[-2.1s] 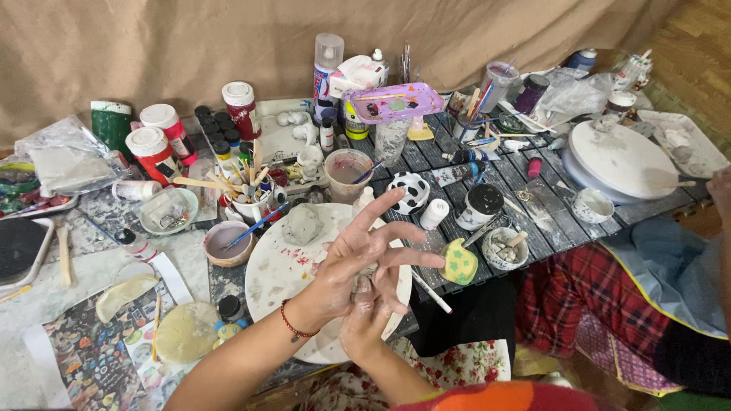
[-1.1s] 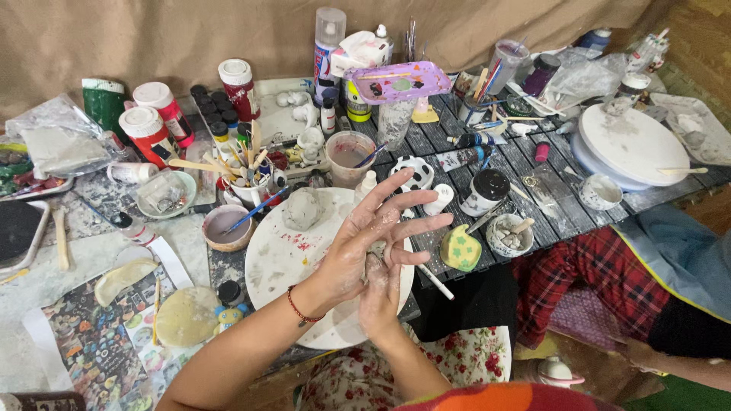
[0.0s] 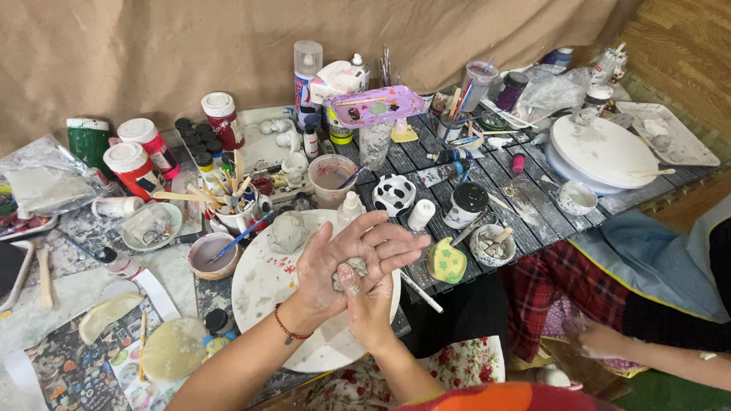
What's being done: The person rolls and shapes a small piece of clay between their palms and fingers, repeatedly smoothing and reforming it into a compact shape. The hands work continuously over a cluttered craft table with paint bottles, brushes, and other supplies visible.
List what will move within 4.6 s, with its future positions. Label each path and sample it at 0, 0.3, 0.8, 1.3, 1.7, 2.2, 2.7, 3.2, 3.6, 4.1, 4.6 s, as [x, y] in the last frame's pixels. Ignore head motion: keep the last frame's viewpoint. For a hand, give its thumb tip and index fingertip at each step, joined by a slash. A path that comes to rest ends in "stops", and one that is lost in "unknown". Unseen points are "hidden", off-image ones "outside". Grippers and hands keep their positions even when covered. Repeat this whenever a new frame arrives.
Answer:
small piece of grey clay: [349, 273] [351, 267] [354, 266] [360, 283] [366, 274] [417, 250] [406, 255] [402, 255] [409, 262] [410, 263] [403, 252]
left hand: [323, 223]/[386, 216] [350, 229]/[373, 204] [339, 225]/[393, 235] [334, 232]/[411, 241] [354, 243]/[398, 201] [399, 259]/[387, 241] [397, 258]/[395, 246] [392, 269]/[393, 240] [399, 268]/[396, 257] [398, 268]/[399, 250] [404, 268]/[395, 238]
right hand: [346, 272]/[354, 243] [349, 268]/[353, 238] [340, 278]/[351, 247] [360, 283]/[371, 257] [366, 277]/[391, 235] [415, 248]/[420, 244] [433, 253]/[419, 240] [408, 259]/[416, 256] [420, 261]/[421, 253] [410, 267]/[400, 261] [431, 276]/[414, 225]

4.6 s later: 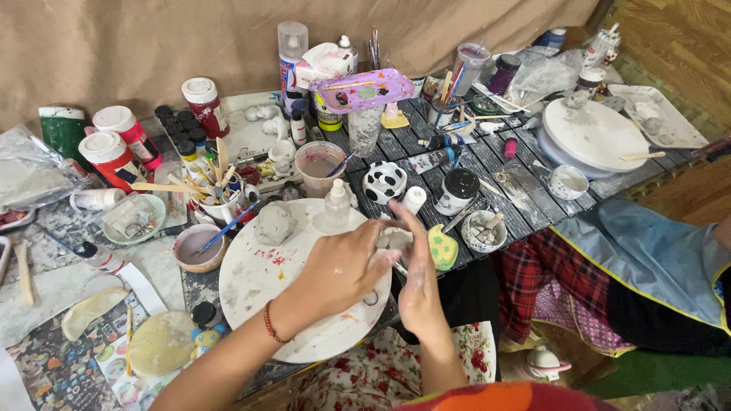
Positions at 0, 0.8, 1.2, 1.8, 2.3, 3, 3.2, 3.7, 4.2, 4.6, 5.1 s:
small piece of grey clay: [394, 240] [399, 244] [405, 242] [394, 243] [391, 252] [399, 247] [401, 250] [397, 258] [390, 239] [395, 254] [402, 253]
left hand: [395, 256]/[386, 226] [390, 254]/[385, 255] [383, 245]/[380, 239] [388, 247]/[374, 236] [385, 250]/[378, 240] [382, 250]/[384, 230] [390, 258]/[382, 252] [400, 269]/[394, 248] [392, 257]/[378, 243] [394, 270]/[395, 246] [392, 265]/[396, 250]
right hand: [422, 264]/[405, 212] [397, 256]/[400, 223] [407, 249]/[412, 227] [401, 254]/[406, 229] [395, 259]/[384, 249] [391, 262]/[400, 232] [398, 257]/[400, 243] [418, 251]/[400, 242] [430, 285]/[421, 204] [403, 258]/[399, 233] [408, 258]/[402, 251]

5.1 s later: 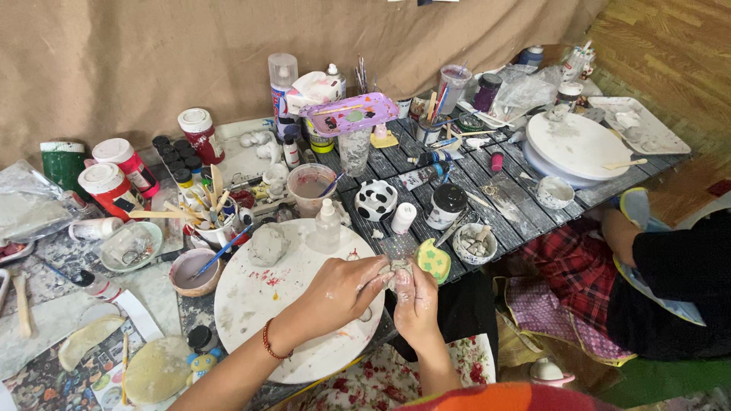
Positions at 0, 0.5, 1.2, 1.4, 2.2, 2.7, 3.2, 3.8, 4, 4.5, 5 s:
small piece of grey clay: [395, 268] [411, 259] [394, 253] [394, 258] [393, 265] [397, 271] [392, 269] [385, 267] [381, 270] [371, 258] [347, 243]
left hand: [385, 281]/[388, 266] [384, 260]/[386, 247] [383, 274]/[387, 263] [385, 265]/[383, 253] [385, 277]/[385, 256] [376, 269]/[387, 256] [385, 267]/[388, 270] [378, 273]/[358, 262] [375, 267]/[373, 256] [370, 257]/[371, 247] [345, 254]/[346, 222]
right hand: [402, 274]/[396, 266] [419, 263]/[410, 251] [401, 258]/[394, 241] [395, 263]/[400, 248] [405, 265]/[409, 254] [412, 268]/[399, 257] [396, 275]/[387, 251] [392, 271]/[390, 258] [383, 266]/[379, 261] [385, 261]/[385, 251] [361, 275]/[357, 237]

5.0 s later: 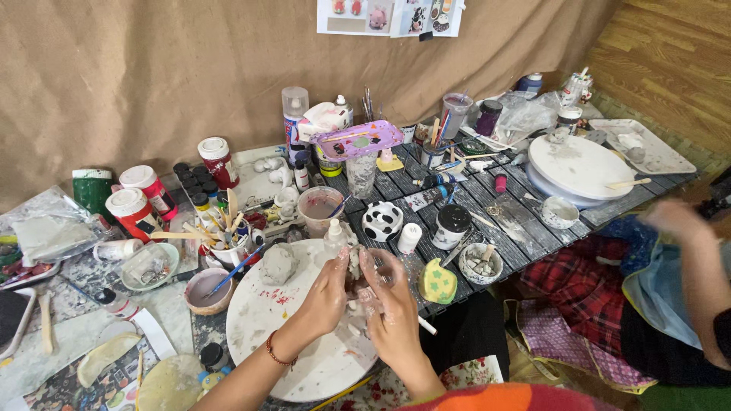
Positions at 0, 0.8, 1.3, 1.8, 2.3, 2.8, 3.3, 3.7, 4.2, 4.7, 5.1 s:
small piece of grey clay: [354, 263] [372, 274] [332, 238] [316, 220] [300, 237] [302, 236] [302, 238] [306, 243] [367, 299] [381, 314] [382, 323]
small clear spray bottle with white nozzle: [335, 242] [335, 242] [352, 233] [366, 226] [343, 268] [348, 284] [348, 227] [330, 254] stops
left hand: [352, 274]/[353, 243] [358, 284]/[371, 265] [340, 243]/[345, 225] [314, 214]/[323, 196] [277, 207]/[299, 186] [278, 209]/[302, 188] [282, 208]/[302, 191] [283, 209]/[303, 195] [341, 259]/[386, 256] [363, 263]/[389, 243] [362, 270]/[406, 248]
right hand: [368, 295]/[363, 256] [372, 289]/[378, 249] [359, 255]/[362, 205] [363, 232]/[370, 203] [338, 276]/[334, 240] [340, 291]/[338, 257] [343, 236]/[359, 193] [347, 242]/[359, 201] [363, 309]/[363, 283] [381, 327]/[383, 292] [390, 325]/[384, 301]

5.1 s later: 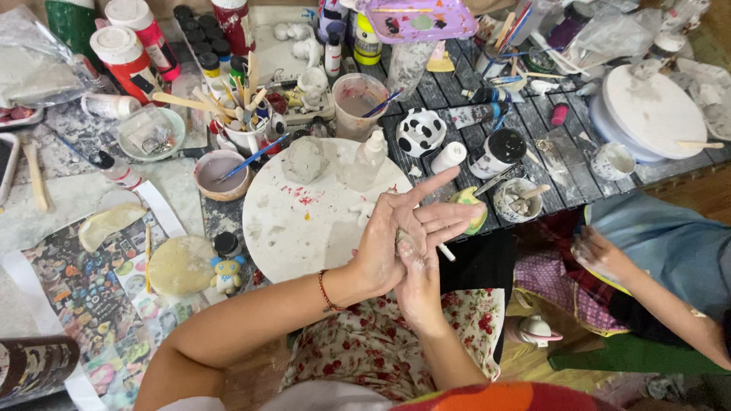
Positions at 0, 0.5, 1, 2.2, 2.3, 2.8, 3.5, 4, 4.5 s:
small piece of grey clay: [404, 243] [380, 250] [353, 258] hidden hidden hidden hidden hidden hidden
left hand: [400, 186]/[454, 170] [367, 184]/[407, 181] [329, 235]/[349, 222] [371, 208]/[412, 155] [356, 304]/[346, 211] [399, 195]/[419, 136] [397, 172]/[435, 125] [374, 167]/[420, 119] [428, 199]/[438, 126]
right hand: [409, 245]/[404, 219] [413, 256]/[401, 232] [370, 260]/[366, 218] [365, 275]/[360, 214] [375, 273]/[365, 211] [391, 237]/[400, 158] [416, 253]/[434, 154] [426, 229]/[466, 144] [468, 239]/[541, 188]

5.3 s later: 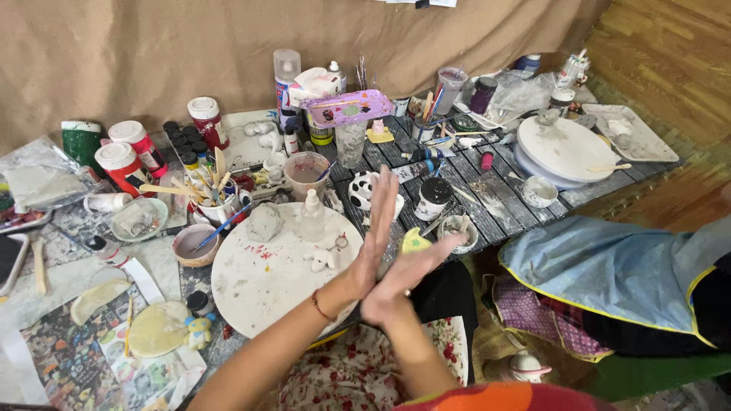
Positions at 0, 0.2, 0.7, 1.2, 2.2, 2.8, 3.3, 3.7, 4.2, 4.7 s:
small piece of grey clay: hidden hidden hidden [380, 266] [380, 281] [385, 280] [388, 279] [390, 279] [399, 271] hidden
left hand: [366, 233]/[384, 171] [380, 274]/[396, 194] [377, 257]/[401, 189] [356, 227]/[375, 194] [361, 233]/[405, 202] [355, 231]/[390, 208] [356, 238]/[389, 217] [354, 228]/[397, 205] [367, 225]/[406, 202] [410, 269]/[418, 239]
right hand: [434, 253]/[421, 228] [426, 285]/[451, 212] [433, 302]/[457, 222] [374, 263]/[438, 222] [438, 240]/[419, 190] [391, 232]/[400, 190] [386, 238]/[389, 200] [412, 266]/[410, 245] [396, 290]/[406, 276] [429, 256]/[402, 219]

